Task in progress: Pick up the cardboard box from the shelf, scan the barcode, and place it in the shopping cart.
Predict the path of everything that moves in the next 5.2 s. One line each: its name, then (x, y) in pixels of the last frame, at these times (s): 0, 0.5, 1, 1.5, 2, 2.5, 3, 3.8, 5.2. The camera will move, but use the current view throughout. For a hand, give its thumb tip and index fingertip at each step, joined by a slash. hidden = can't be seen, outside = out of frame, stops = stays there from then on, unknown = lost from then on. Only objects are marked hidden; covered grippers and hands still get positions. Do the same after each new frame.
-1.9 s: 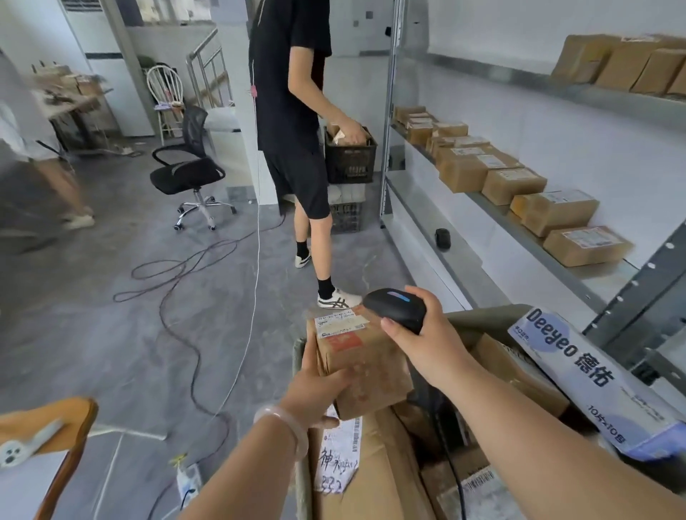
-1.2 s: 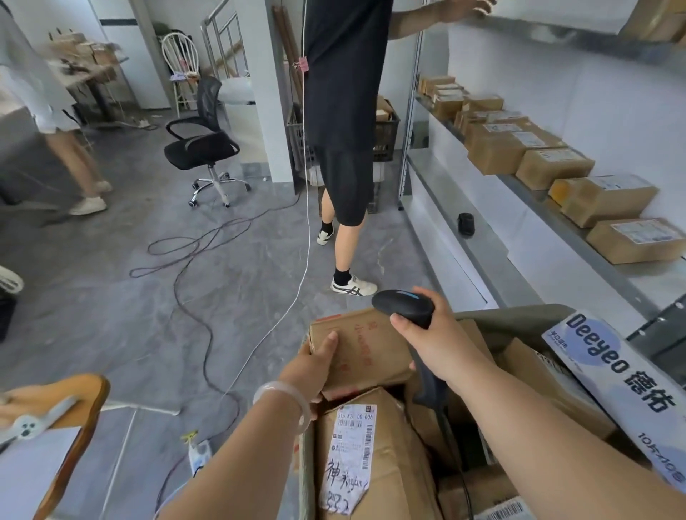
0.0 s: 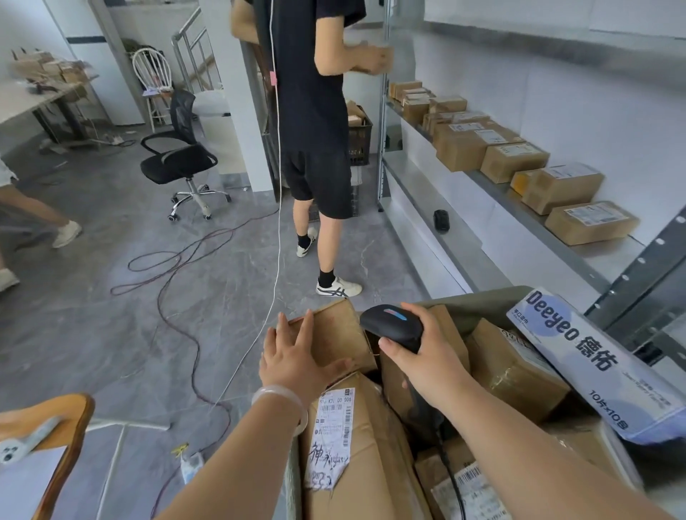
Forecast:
black corded barcode scanner: (393, 326) (507, 376) hidden hidden hidden hidden hidden hidden hidden
cardboard box with red print and red tape: (332, 341) (318, 343) stops
left hand: (353, 356)/(306, 307) (458, 375)/(427, 307) outside unknown
right hand: (380, 339)/(401, 302) (484, 391)/(517, 345) unknown

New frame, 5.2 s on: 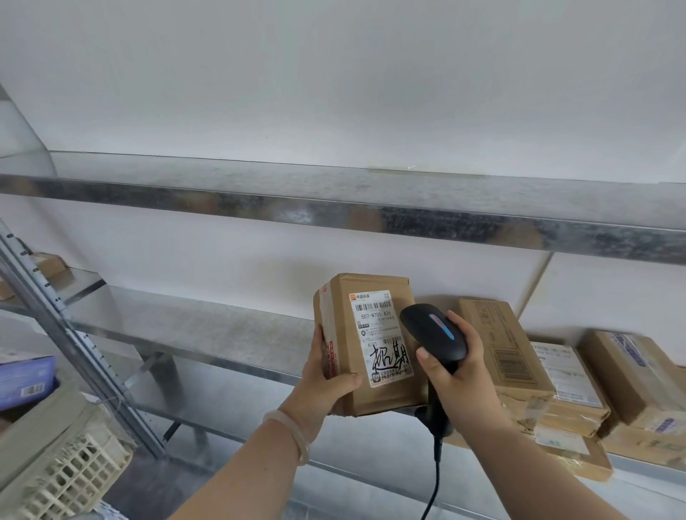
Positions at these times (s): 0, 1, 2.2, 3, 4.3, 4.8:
black corded barcode scanner: (434, 336) (347, 351) outside outside outside outside
cardboard box with Chinese handwriting on label: (370, 343) (299, 358) outside outside outside outside
left hand: (361, 378)/(342, 325) (284, 364)/(250, 339) outside outside outside outside
right hand: (421, 351)/(446, 312) (336, 381)/(353, 329) outside outside outside outside

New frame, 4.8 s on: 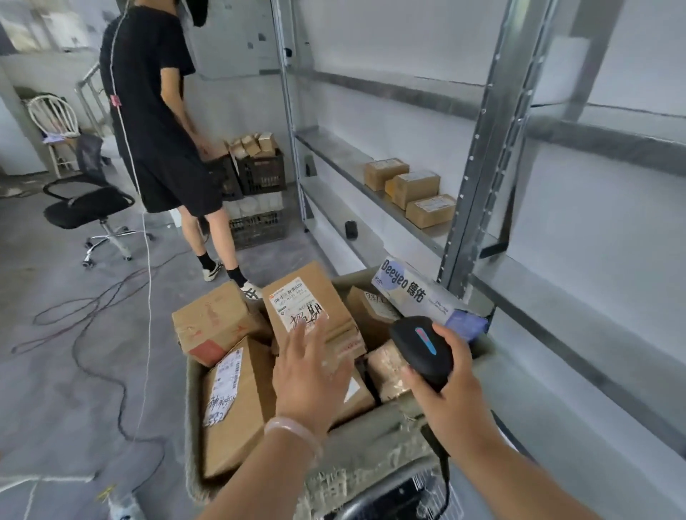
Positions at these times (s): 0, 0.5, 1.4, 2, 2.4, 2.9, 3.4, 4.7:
black corded barcode scanner: (423, 350) outside hidden hidden hidden hidden hidden hidden
left hand: (348, 348)/(320, 306) (674, 495)/(636, 399) unknown
right hand: (402, 373)/(430, 329) outside unknown

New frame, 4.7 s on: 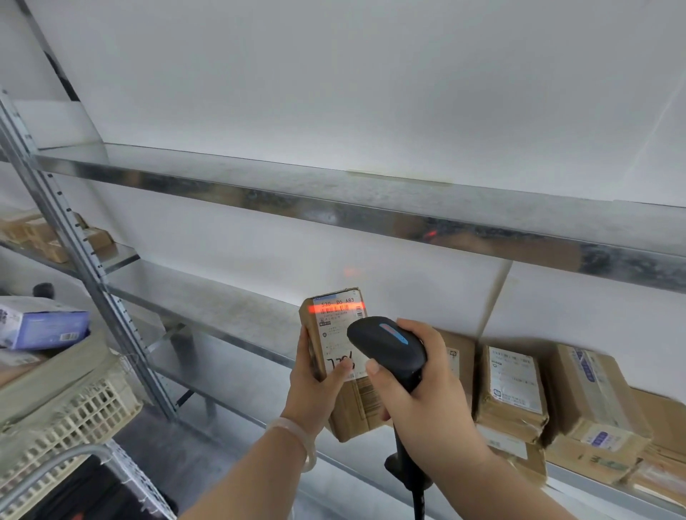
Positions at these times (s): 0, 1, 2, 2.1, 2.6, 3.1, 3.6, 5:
black corded barcode scanner: (389, 347) (67, 409) outside outside outside outside outside (283, 296)
long cardboard box with dark logo and numbered label: (346, 362) (61, 426) outside outside outside outside outside outside
left hand: (351, 357)/(319, 319) (28, 419)/(17, 417) outside outside outside outside outside (264, 305)/(267, 266)
right hand: (369, 368)/(394, 332) (45, 444)/(69, 381) outside outside outside outside outside (271, 309)/(291, 280)

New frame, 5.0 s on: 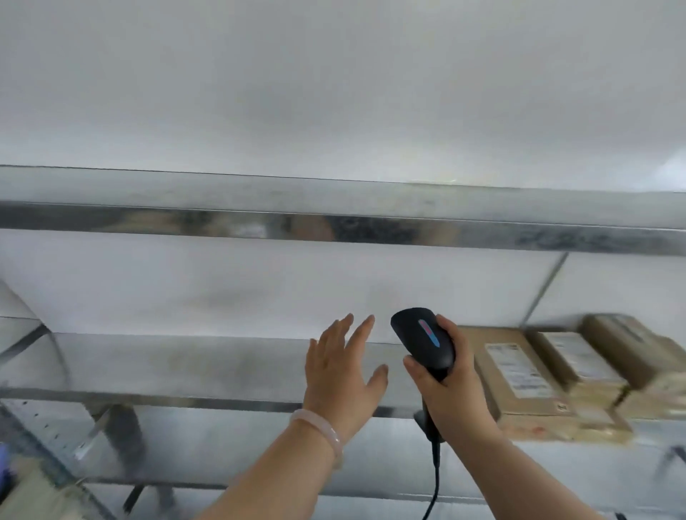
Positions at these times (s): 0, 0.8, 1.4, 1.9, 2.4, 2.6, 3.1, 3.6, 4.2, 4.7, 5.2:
black corded barcode scanner: (424, 340) (592, 365) (574, 367) (573, 363) (548, 356) (538, 362) (517, 403) (434, 438) outside outside hidden
flat cardboard box with white shipping label: (517, 381) (517, 381) (519, 373) (522, 369) (490, 357) (452, 357) (401, 381) (328, 416) outside hidden hidden
left hand: (384, 356)/(369, 307) (525, 369)/(516, 328) (525, 381)/(494, 347) (516, 365)/(487, 354) (466, 357)/(433, 340) (429, 360)/(395, 346) (371, 387)/(333, 382) (295, 427)/(243, 419) outside unknown
right hand: (407, 360)/(433, 320) (567, 374)/(603, 351) (559, 376)/(581, 352) (561, 374)/(573, 348) (545, 380)/(547, 340) (537, 390)/(537, 344) (514, 431)/(511, 384) (435, 469)/(423, 410) outside outside unknown

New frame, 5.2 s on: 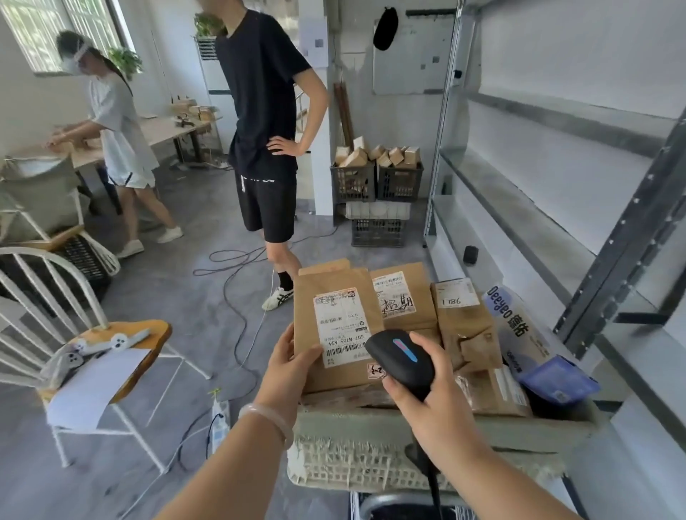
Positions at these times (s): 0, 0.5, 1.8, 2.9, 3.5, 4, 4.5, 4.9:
black corded barcode scanner: (402, 360) (323, 335) (320, 326) (495, 416) hidden hidden hidden hidden
flat cardboard box with white shipping label: (340, 331) (312, 322) (296, 319) (284, 326) hidden hidden hidden hidden
left hand: (322, 346)/(305, 322) (293, 343)/(295, 326) (303, 326)/(290, 305) (451, 374)/(458, 307) unknown
right hand: (383, 382)/(409, 337) (305, 358)/(332, 317) (303, 340)/(330, 308) (460, 423)/(518, 400) unknown

